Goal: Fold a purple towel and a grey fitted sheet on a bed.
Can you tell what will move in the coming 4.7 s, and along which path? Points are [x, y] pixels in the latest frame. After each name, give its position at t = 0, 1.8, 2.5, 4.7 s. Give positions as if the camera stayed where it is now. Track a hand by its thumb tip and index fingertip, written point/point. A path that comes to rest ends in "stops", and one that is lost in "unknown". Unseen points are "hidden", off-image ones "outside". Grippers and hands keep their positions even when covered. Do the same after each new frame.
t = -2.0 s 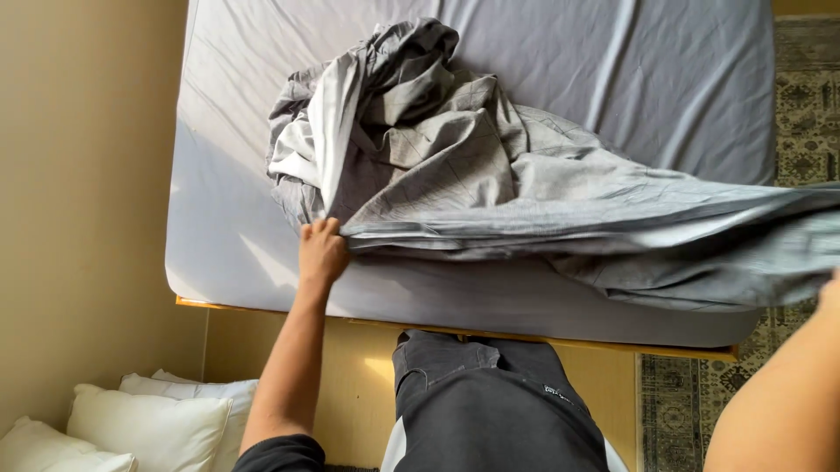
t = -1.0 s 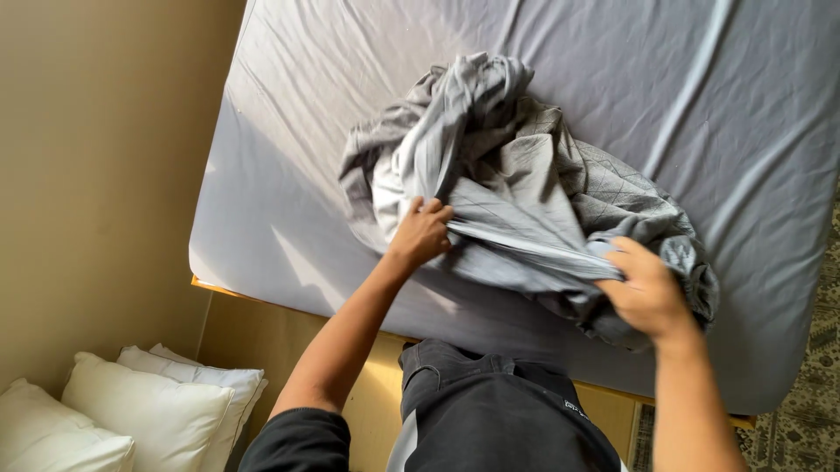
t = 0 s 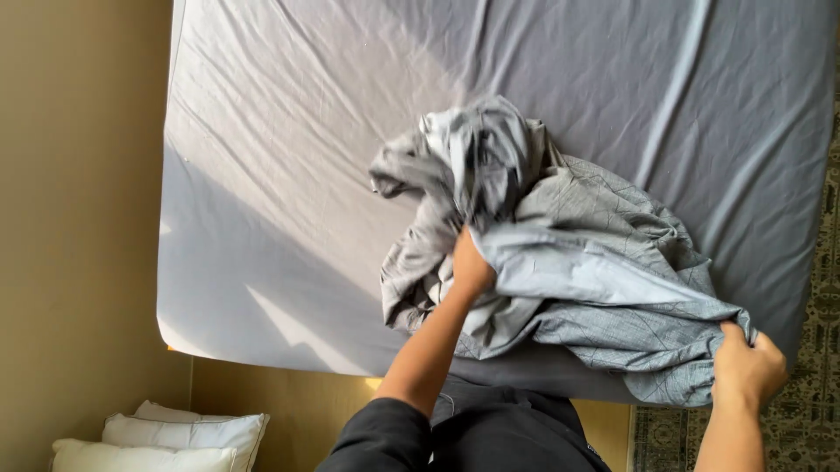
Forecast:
grey fitted sheet: [545, 249] [516, 255] [508, 229] [466, 237]
left hand: [490, 252]/[480, 237] [179, 138]/[156, 135] [250, 118]/[239, 102] [220, 297]/[189, 304]

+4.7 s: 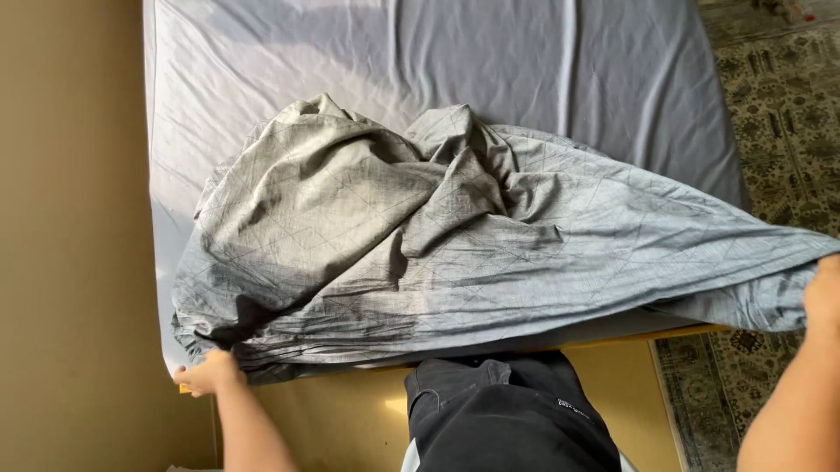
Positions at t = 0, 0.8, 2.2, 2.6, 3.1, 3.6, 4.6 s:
grey fitted sheet: [433, 243] [434, 253] [439, 254] [425, 246] [436, 245] [466, 224] [457, 202]
left hand: [210, 355]/[181, 370] [599, 308]/[624, 274] [616, 313]/[604, 273] [553, 282]/[545, 259] [526, 309]/[513, 285] [586, 328]/[558, 321] [636, 260]/[616, 219]

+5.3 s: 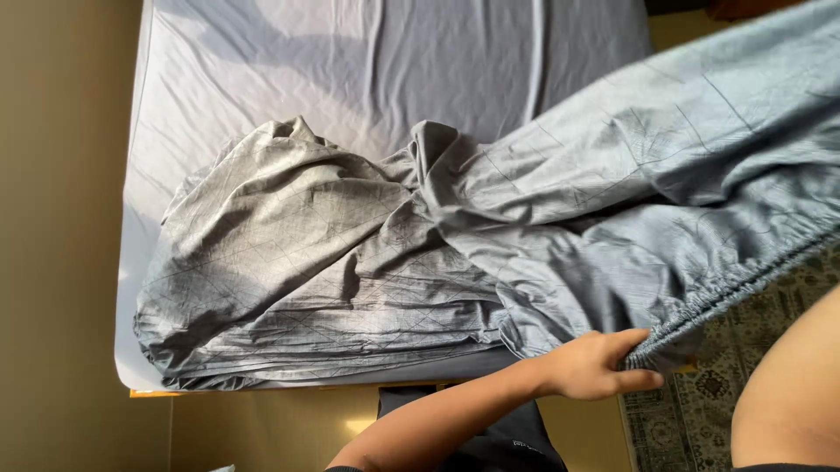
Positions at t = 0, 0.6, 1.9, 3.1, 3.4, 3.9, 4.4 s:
grey fitted sheet: [453, 229] [415, 262] [408, 251] [375, 219] [355, 234] [360, 233] [378, 234]
left hand: [645, 380]/[629, 349] [520, 399]/[510, 379] [445, 333]/[448, 321] [361, 316]/[355, 319] [306, 362]/[295, 371] [341, 368]/[336, 368] [402, 376]/[394, 372]
right hand: outside/[812, 113] [681, 248]/[669, 249] unknown

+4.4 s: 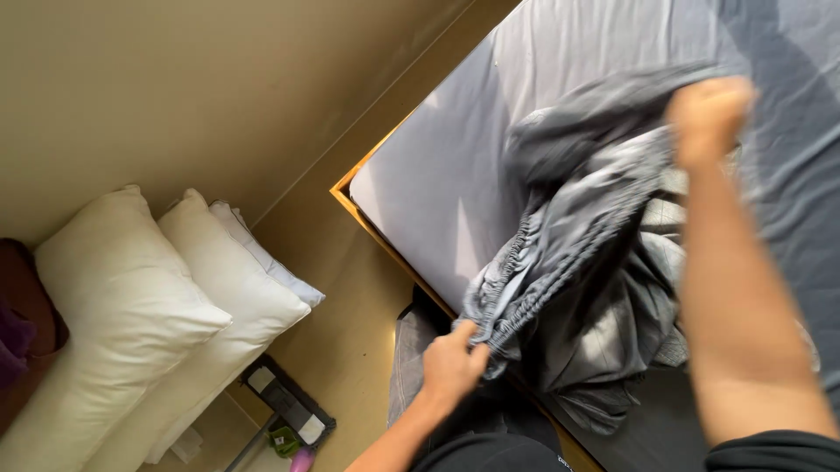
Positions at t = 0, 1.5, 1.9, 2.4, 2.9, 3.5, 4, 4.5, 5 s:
grey fitted sheet: [604, 243] [610, 231] [604, 241] [586, 234] [616, 244] [589, 238] [580, 243] [590, 252] [571, 239]
left hand: [486, 344]/[481, 333] [479, 332]/[456, 290] [413, 263]/[379, 259] [436, 254]/[429, 230] [595, 277]/[592, 242] [549, 288]/[545, 270] [478, 276]/[479, 260] [431, 258]/[406, 216] [434, 267]/[438, 273]
right hand: [674, 112]/[679, 110] [582, 230]/[600, 228] [608, 196]/[615, 200] [659, 239]/[662, 238] [684, 254]/[644, 242] [567, 271]/[553, 276] [584, 280]/[597, 276] [645, 298]/[649, 269] [604, 310]/[618, 287]

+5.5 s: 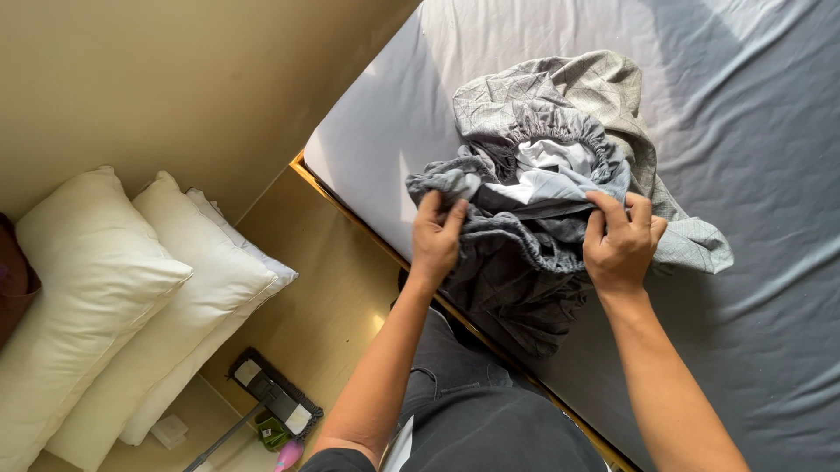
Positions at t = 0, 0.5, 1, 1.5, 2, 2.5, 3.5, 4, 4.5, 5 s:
grey fitted sheet: [551, 197] [558, 196] [555, 186] [556, 185] [553, 180] [562, 189] [531, 197] [537, 196] [533, 186] [530, 177]
left hand: [457, 201]/[458, 193] [487, 213]/[481, 182] [519, 205]/[502, 182] [502, 216]/[492, 178] [500, 210]/[493, 203] [469, 209]/[471, 201] [425, 258]/[419, 254] [437, 236]/[421, 223] [477, 263]/[474, 243] [427, 207]/[433, 207]
right hand: [596, 208]/[593, 195] [585, 201]/[588, 188] [512, 203]/[523, 190] [512, 201]/[519, 190] [498, 219]/[497, 212] [536, 235]/[535, 215] [667, 126]/[675, 110] [638, 68]/[645, 54] [458, 243]/[478, 232] [466, 247]/[471, 242]

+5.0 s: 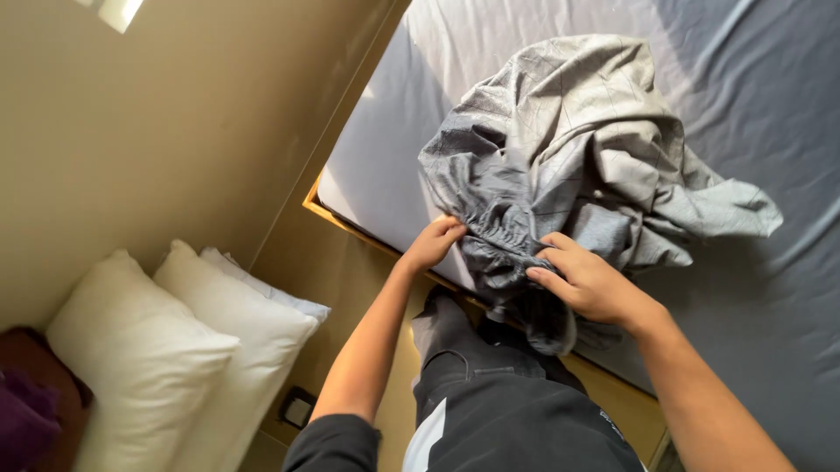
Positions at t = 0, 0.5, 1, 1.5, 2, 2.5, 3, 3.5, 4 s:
grey fitted sheet: [571, 184] [571, 185] [596, 188] [570, 160] [569, 193] [545, 162] [566, 202] stops
left hand: [463, 233]/[468, 231] [431, 123]/[391, 92] [433, 144]/[442, 128] outside/[424, 6] [472, 54]/[473, 77] outside [462, 55]/[479, 28] [465, 74]/[467, 59] [477, 76]/[471, 28]
right hand: [534, 277]/[534, 268] [566, 294]/[577, 293] [714, 255]/[737, 254] [596, 307]/[593, 283] [515, 321]/[518, 310] [627, 319]/[630, 312] [495, 340]/[490, 324] [503, 332]/[505, 316] [493, 332]/[496, 314]

